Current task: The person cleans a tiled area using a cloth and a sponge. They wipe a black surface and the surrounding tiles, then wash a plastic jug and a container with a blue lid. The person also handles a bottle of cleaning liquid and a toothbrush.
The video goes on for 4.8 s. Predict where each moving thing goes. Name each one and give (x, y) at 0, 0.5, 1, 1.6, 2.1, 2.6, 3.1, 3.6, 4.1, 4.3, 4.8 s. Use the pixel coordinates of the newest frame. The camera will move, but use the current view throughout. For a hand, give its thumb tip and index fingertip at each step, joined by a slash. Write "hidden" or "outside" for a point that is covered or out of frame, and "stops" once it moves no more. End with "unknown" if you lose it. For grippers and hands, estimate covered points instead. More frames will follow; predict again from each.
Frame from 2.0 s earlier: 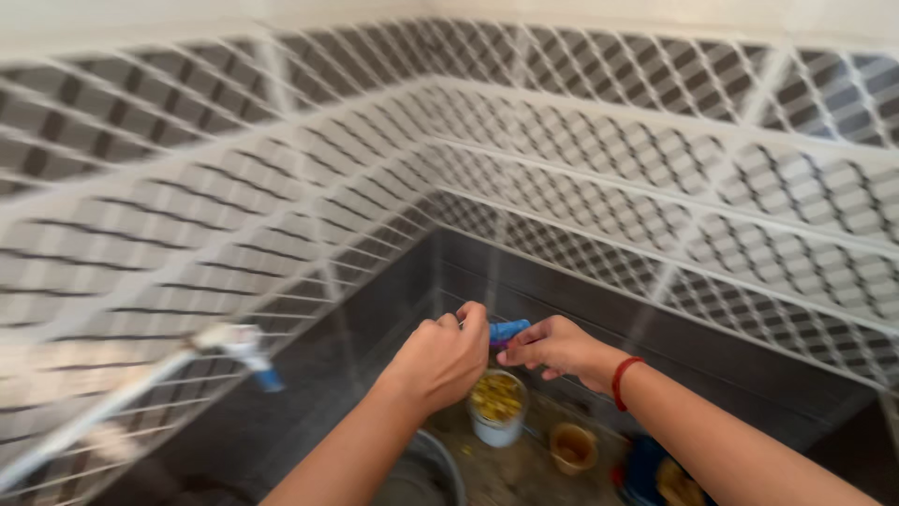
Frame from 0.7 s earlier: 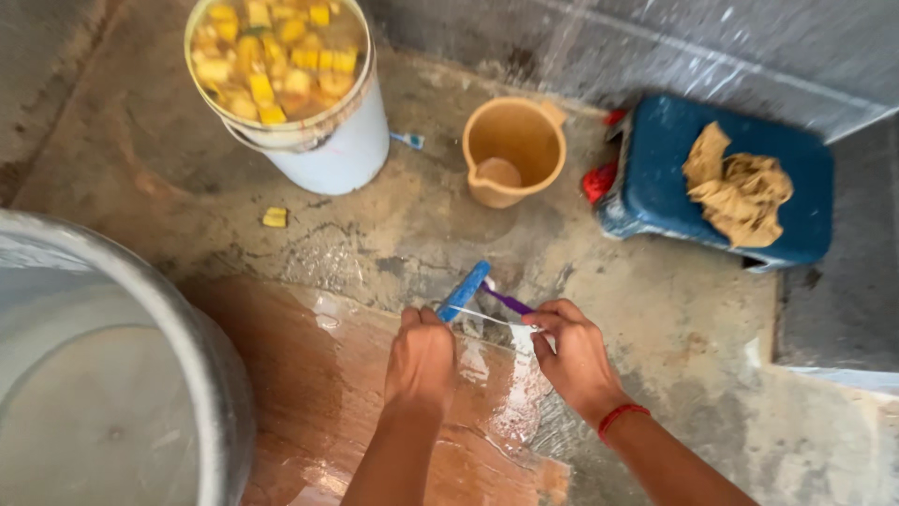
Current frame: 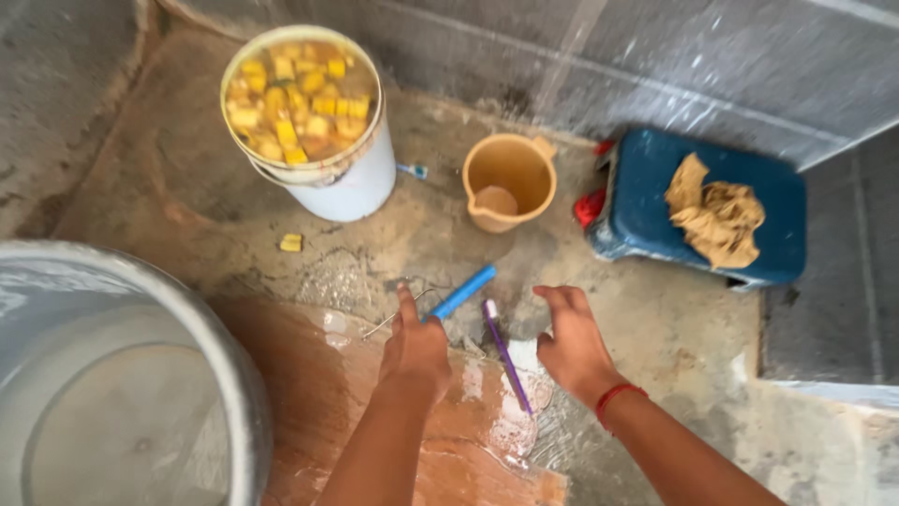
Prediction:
left hand: (427, 363)/(428, 326) (444, 201)/(490, 76) unknown
right hand: (548, 337)/(536, 288) (593, 256)/(533, 166) unknown

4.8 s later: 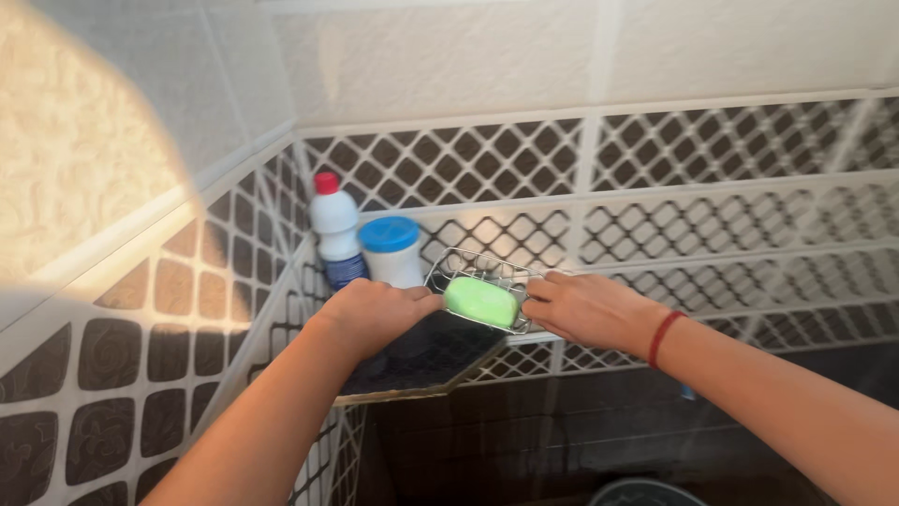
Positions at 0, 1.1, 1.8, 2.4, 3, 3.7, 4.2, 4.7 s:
wire soap dish with green soap: (480, 297) outside outside outside outside outside hidden hidden
left hand: (398, 313)/(431, 300) outside outside outside outside outside outside outside
right hand: (537, 322)/(542, 314) outside outside outside outside outside outside outside

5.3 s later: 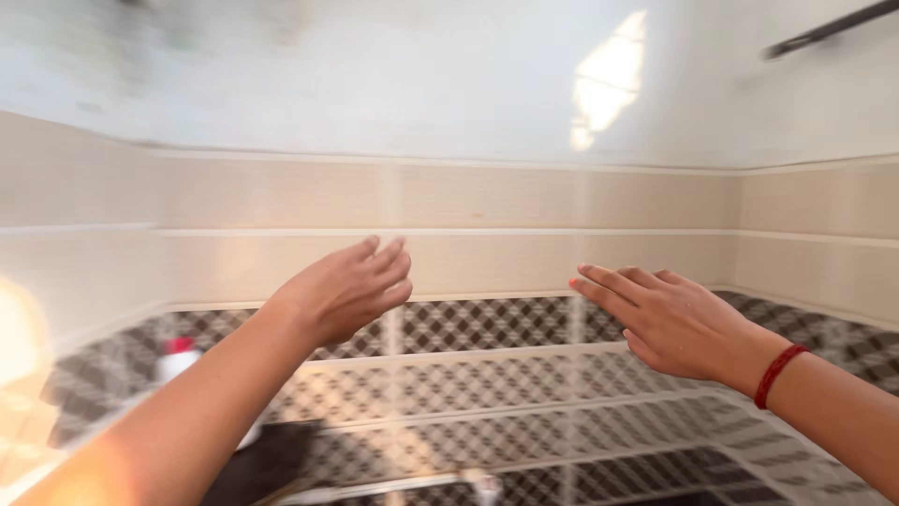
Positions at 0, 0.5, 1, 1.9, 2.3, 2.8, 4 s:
white jar with blue lid: hidden (222, 403) (222, 403) (237, 415) (240, 425) (252, 441) outside
left hand: (362, 300)/(396, 274) (128, 322)/(153, 295) (175, 403)/(206, 368) (243, 433)/(229, 387) (244, 455)/(232, 399) (253, 471)/(246, 410) outside
right hand: (629, 329)/(574, 276) (351, 328)/(302, 283) (291, 346)/(265, 326) (249, 428)/(239, 386) (243, 442)/(246, 394) (254, 460)/(266, 408) outside

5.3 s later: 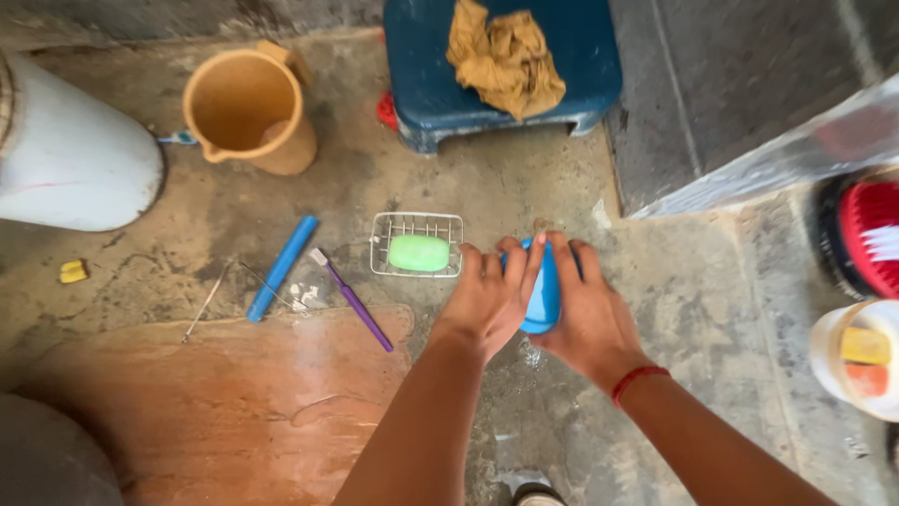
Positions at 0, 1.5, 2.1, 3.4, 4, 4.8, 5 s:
white jar with blue lid: (538, 291) (599, 374) stops
left hand: (507, 292)/(534, 232) (502, 213)/(622, 34) unknown
right hand: (535, 337)/(553, 231) (800, 231)/(665, 65) unknown

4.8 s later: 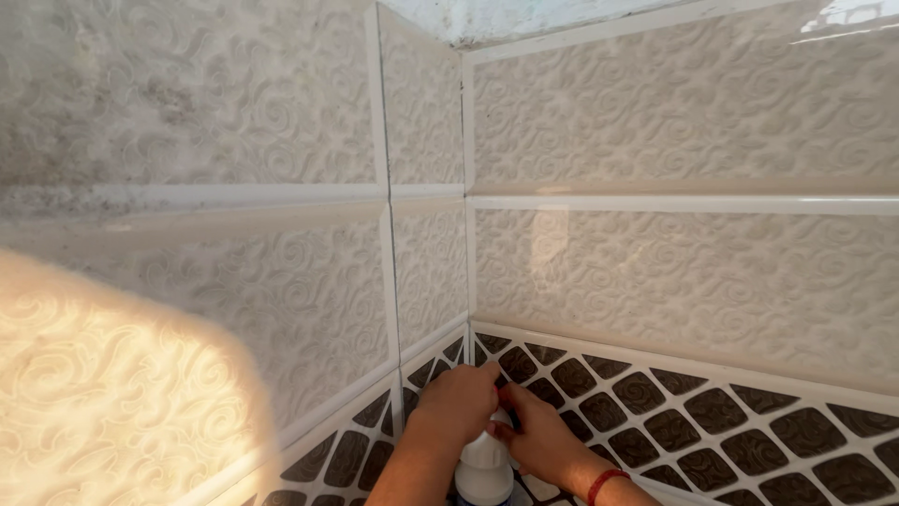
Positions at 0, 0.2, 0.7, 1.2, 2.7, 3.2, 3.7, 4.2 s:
white bottle with red cap: (485, 464) (494, 474) outside outside hidden hidden hidden hidden
left hand: (495, 407)/(485, 391) (507, 417)/(495, 391) (574, 464)/(552, 446) outside unknown
right hand: (490, 423)/(495, 408) (504, 432)/(499, 411) outside/(574, 473) outside unknown

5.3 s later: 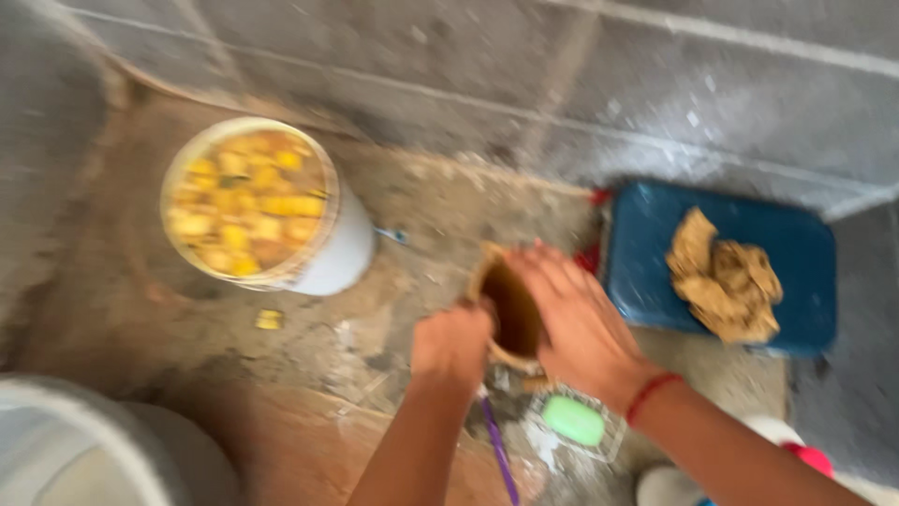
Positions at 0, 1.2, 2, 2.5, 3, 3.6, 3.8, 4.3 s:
orange plastic jug: (508, 312) (119, 427) outside hidden hidden hidden hidden hidden
left hand: (479, 334)/(478, 318) (196, 413)/(159, 395) outside unknown
right hand: (557, 329)/(514, 253) (202, 353)/(159, 314) outside unknown

